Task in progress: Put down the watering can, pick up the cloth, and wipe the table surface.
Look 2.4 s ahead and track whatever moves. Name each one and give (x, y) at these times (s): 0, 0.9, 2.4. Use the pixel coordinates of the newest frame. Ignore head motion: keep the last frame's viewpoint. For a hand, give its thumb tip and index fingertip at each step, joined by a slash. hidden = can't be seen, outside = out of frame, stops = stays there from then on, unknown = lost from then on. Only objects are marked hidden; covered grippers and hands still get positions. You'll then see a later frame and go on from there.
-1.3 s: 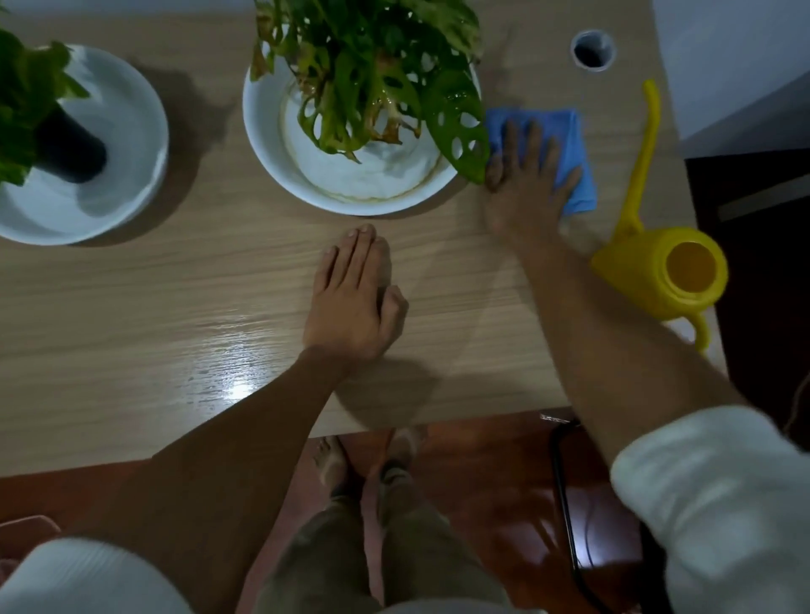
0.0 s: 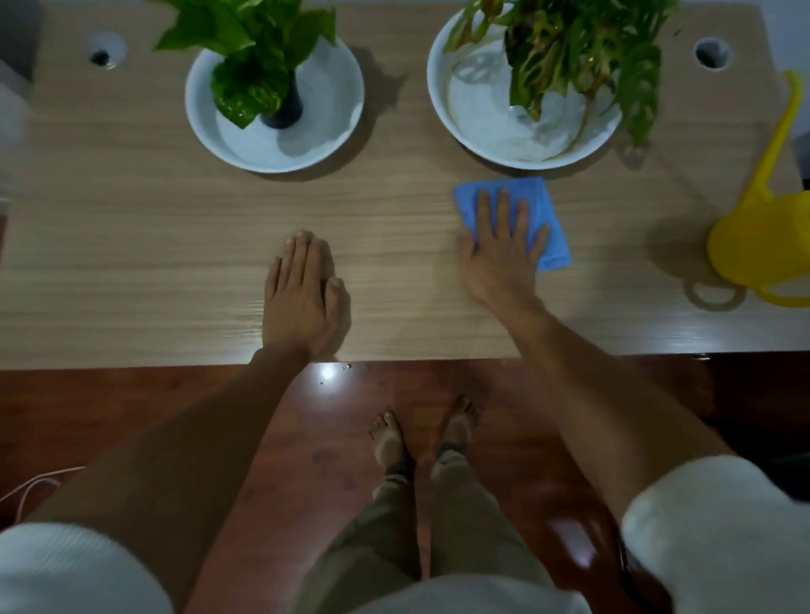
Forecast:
blue cloth: (513, 224) (426, 325) (611, 261)
left hand: (329, 281)/(312, 241) (371, 241)/(383, 265) (575, 225)/(547, 231)
right hand: (467, 231)/(485, 198) (430, 265)/(416, 288) (660, 226)/(674, 231)

